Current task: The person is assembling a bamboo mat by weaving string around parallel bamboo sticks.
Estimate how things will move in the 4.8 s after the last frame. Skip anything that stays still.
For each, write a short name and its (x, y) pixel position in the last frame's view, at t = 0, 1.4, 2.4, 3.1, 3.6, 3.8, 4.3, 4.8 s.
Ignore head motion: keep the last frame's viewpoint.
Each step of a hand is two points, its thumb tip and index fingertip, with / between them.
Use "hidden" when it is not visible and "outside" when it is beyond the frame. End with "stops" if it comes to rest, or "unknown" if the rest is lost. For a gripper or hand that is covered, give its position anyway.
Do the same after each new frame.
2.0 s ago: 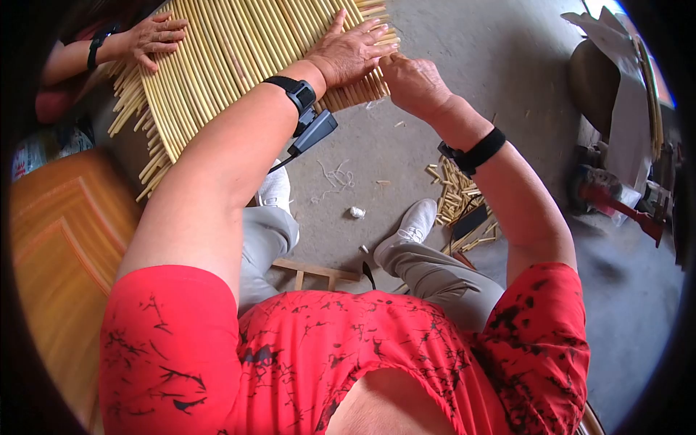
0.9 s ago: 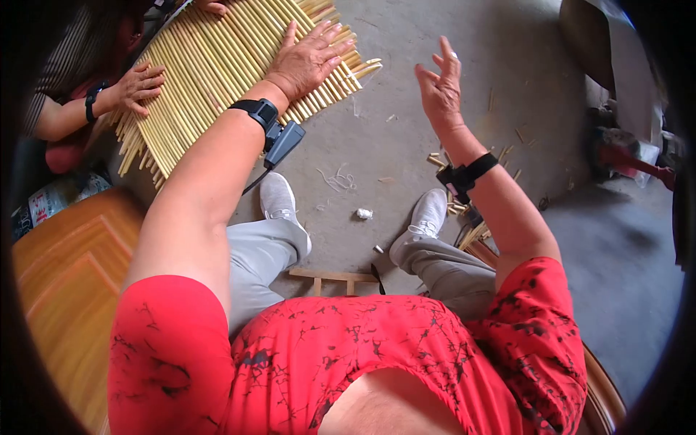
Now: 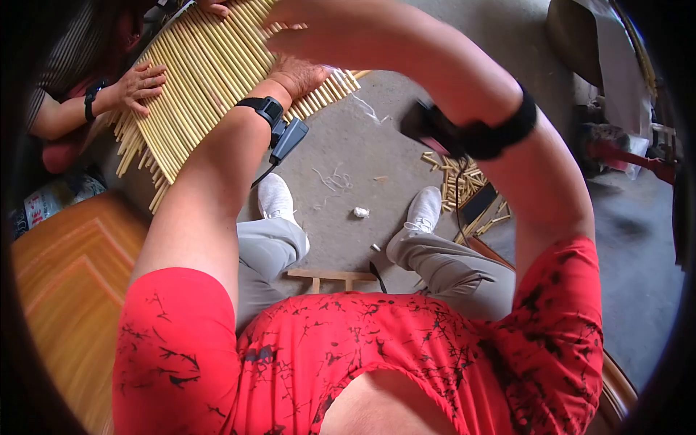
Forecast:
white string: (368, 109) (342, 68) (302, 75) (406, 94) (442, 117) (445, 113) (395, 98) (367, 93)
left hand: (334, 57)/(339, 41) (336, 60)/(353, 45) stops
right hand: (285, 55)/(293, 50) (390, 65)/(390, 59) (340, 84)/(335, 79) (509, 98)/(510, 103) (558, 143)/(559, 146) (561, 138)/(563, 140) (439, 76)/(436, 74) (364, 88)/(364, 92)

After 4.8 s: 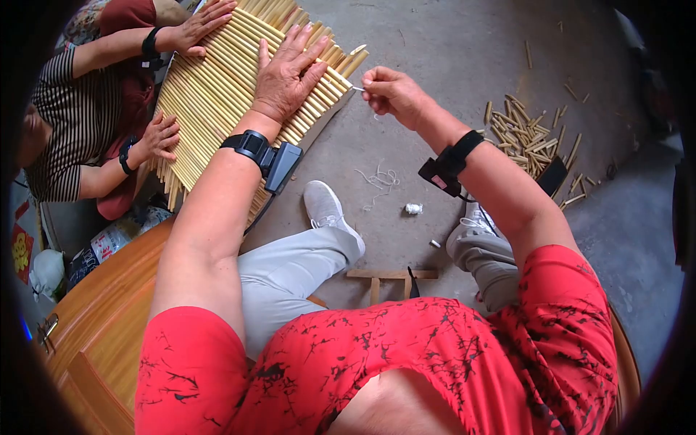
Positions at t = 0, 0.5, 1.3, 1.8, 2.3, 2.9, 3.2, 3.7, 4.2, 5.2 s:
white string: (361, 90) (361, 88) (371, 88) (359, 90) (352, 87) (345, 81) (343, 79) hidden hidden (342, 81)
right hand: (364, 82)/(365, 86) (362, 80)/(366, 87) (382, 84)/(384, 90) (355, 64)/(355, 67) (360, 74)/(360, 80) (345, 77)/(347, 77) (345, 76)/(347, 76) (342, 94)/(351, 92) (337, 94)/(350, 89) (341, 84)/(351, 84)

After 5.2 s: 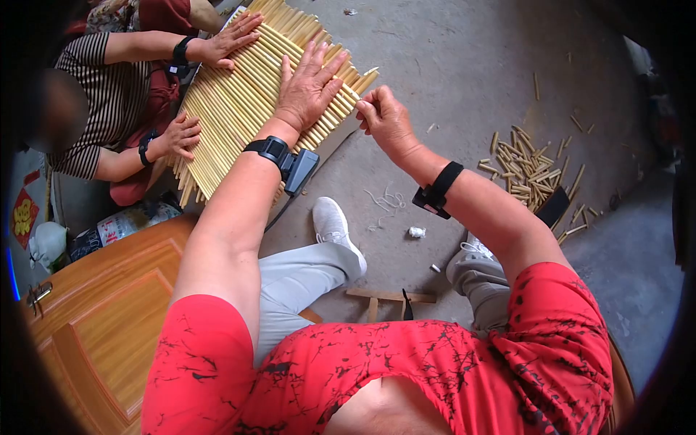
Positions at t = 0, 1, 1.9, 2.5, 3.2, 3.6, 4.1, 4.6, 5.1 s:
white string: (358, 101) (355, 107) hidden hidden (483, 64) (409, 111) (389, 120) (365, 107) (360, 103)
right hand: (356, 104)/(366, 104) (350, 111)/(359, 113) (348, 111)/(357, 114) (356, 102)/(363, 107) (623, 63)/(624, 64) (449, 56)/(447, 60) (403, 103)/(407, 107) (368, 97)/(366, 103) (364, 104)/(368, 110)

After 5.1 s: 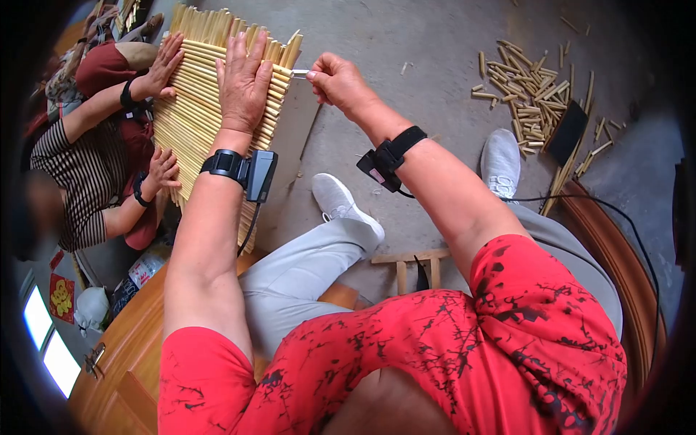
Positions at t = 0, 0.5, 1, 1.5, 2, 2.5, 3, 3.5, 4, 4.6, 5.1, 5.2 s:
white string: (301, 74) (322, 73) (304, 73) (300, 72) (299, 74) (300, 72) (303, 72) (298, 73) (310, 72) (308, 70) (299, 72) (298, 72)
right hand: (305, 73)/(312, 78) (342, 52)/(344, 56) (310, 80)/(315, 81) (302, 79)/(308, 77) (302, 83)/(304, 80) (305, 82)/(308, 76) (310, 78)/(312, 74) (311, 88)/(302, 80) (320, 60)/(323, 60) (322, 54)/(321, 57) (303, 84)/(306, 78) (302, 85)/(306, 81)

